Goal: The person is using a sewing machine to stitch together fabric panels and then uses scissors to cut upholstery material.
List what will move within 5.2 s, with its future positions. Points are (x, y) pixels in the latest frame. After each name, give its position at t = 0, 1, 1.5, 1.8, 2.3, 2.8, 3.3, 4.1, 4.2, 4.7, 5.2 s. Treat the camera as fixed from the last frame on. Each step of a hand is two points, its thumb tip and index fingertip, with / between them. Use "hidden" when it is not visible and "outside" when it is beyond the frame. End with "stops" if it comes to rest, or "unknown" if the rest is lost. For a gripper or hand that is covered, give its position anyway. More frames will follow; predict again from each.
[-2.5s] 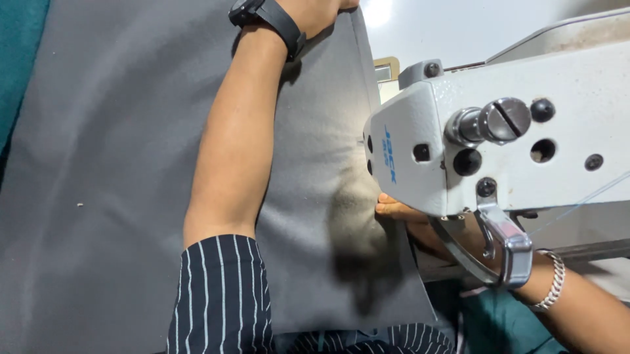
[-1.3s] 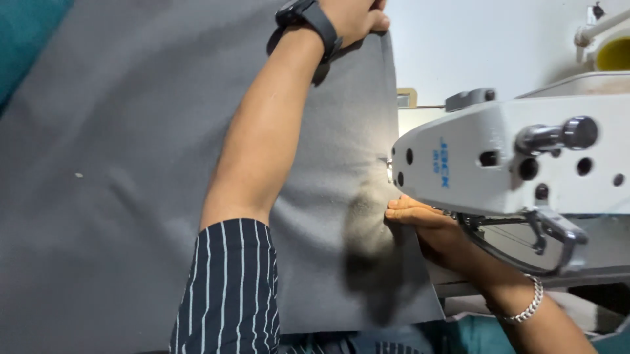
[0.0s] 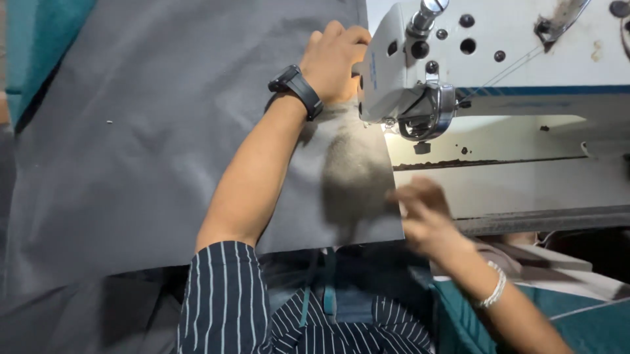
grey fabric panel with teal backing: (197, 108) (217, 104) (216, 103) (217, 85) (212, 70) (217, 73) (212, 81) (224, 68) (223, 66) (234, 63) (229, 65)
left hand: (360, 79)/(373, 61) (369, 77)/(371, 66) (373, 82)/(365, 62) (377, 67)/(363, 46) (375, 47)/(362, 38) (366, 179)/(382, 166) (363, 180)/(372, 169) (375, 176)/(379, 167) (372, 173)/(373, 169) (385, 163)/(388, 158) (370, 173)/(383, 167)
right hand: (396, 215)/(394, 208) (401, 233)/(401, 228) (401, 221)/(398, 217) (397, 198)/(392, 192) (392, 174)/(388, 169) (393, 178)/(387, 171) (388, 197)/(392, 182) (388, 194)/(392, 177) (388, 193)/(396, 175) (394, 191)/(386, 170) (386, 192)/(385, 174)

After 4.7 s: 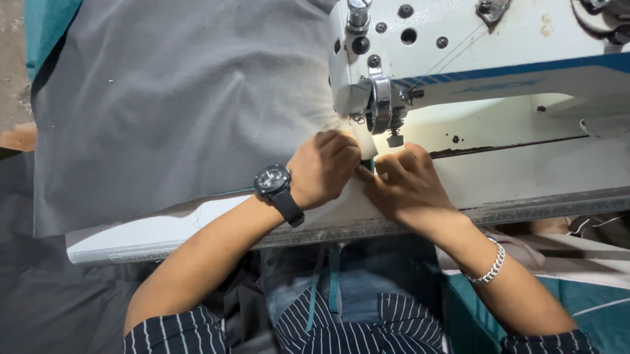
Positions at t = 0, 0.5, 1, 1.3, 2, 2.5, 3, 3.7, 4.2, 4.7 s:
grey fabric panel with teal backing: (192, 88) (190, 90) (181, 96) (182, 104) (188, 92) (188, 94) (182, 88) (165, 121) (214, 242) (202, 219)
left hand: (354, 164)/(355, 158) (345, 175)/(355, 167) (331, 178)/(352, 166) (326, 178)/(348, 165) (327, 156)/(342, 145) (324, 151)/(346, 145) (328, 148)/(329, 148) (179, 150)/(139, 127) (283, 210)/(270, 183) (331, 172)/(337, 151)
right hand: (370, 190)/(357, 170) (362, 192)/(357, 174) (366, 203)/(360, 167) (363, 204)/(358, 170) (356, 191)/(361, 149) (353, 190)/(361, 150) (353, 190)/(363, 147) (382, 196)/(388, 172) (368, 237)/(369, 223) (364, 202)/(368, 176)

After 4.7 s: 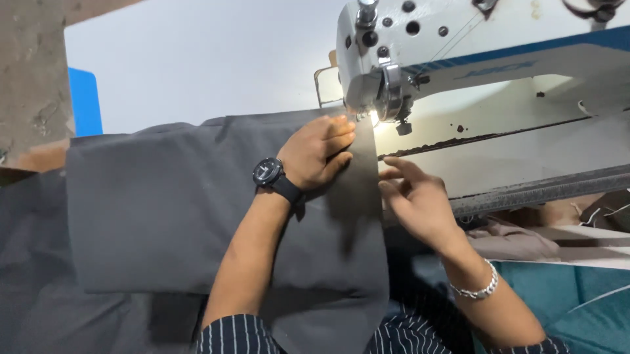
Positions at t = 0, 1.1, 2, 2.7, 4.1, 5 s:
grey fabric panel with teal backing: (231, 211) (236, 235) (231, 205) (243, 204) (244, 180) (256, 200)
left hand: (351, 158)/(354, 138) (342, 162)/(346, 161) (349, 161)/(346, 121) (332, 191)/(334, 191) (352, 165)/(349, 118) (326, 220)/(323, 217)
right hand: (385, 185)/(387, 161) (382, 176)/(365, 151) (372, 151)/(360, 127) (390, 168)/(385, 141) (386, 161)/(366, 135) (393, 190)/(387, 142)

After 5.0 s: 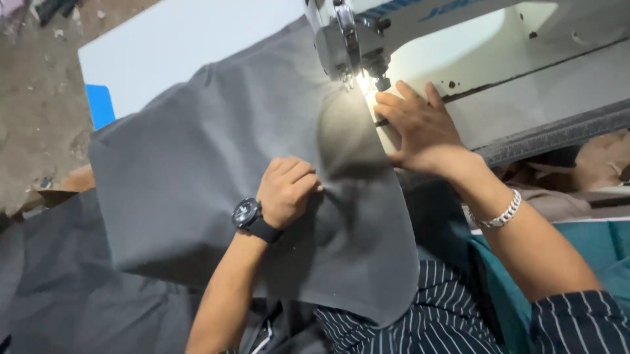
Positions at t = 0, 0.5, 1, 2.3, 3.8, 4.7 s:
grey fabric panel with teal backing: (251, 172) (253, 152) (239, 132) (254, 142) (241, 136) (224, 182)
left hand: (318, 187)/(315, 184) (334, 171)/(325, 156) (342, 152)/(341, 103) (342, 160)/(348, 152) (348, 149)/(345, 111) (370, 262)/(360, 198)
right hand: (386, 156)/(375, 108) (391, 137)/(364, 117) (384, 152)/(357, 117) (397, 145)/(379, 95) (401, 129)/(392, 111) (395, 220)/(381, 173)

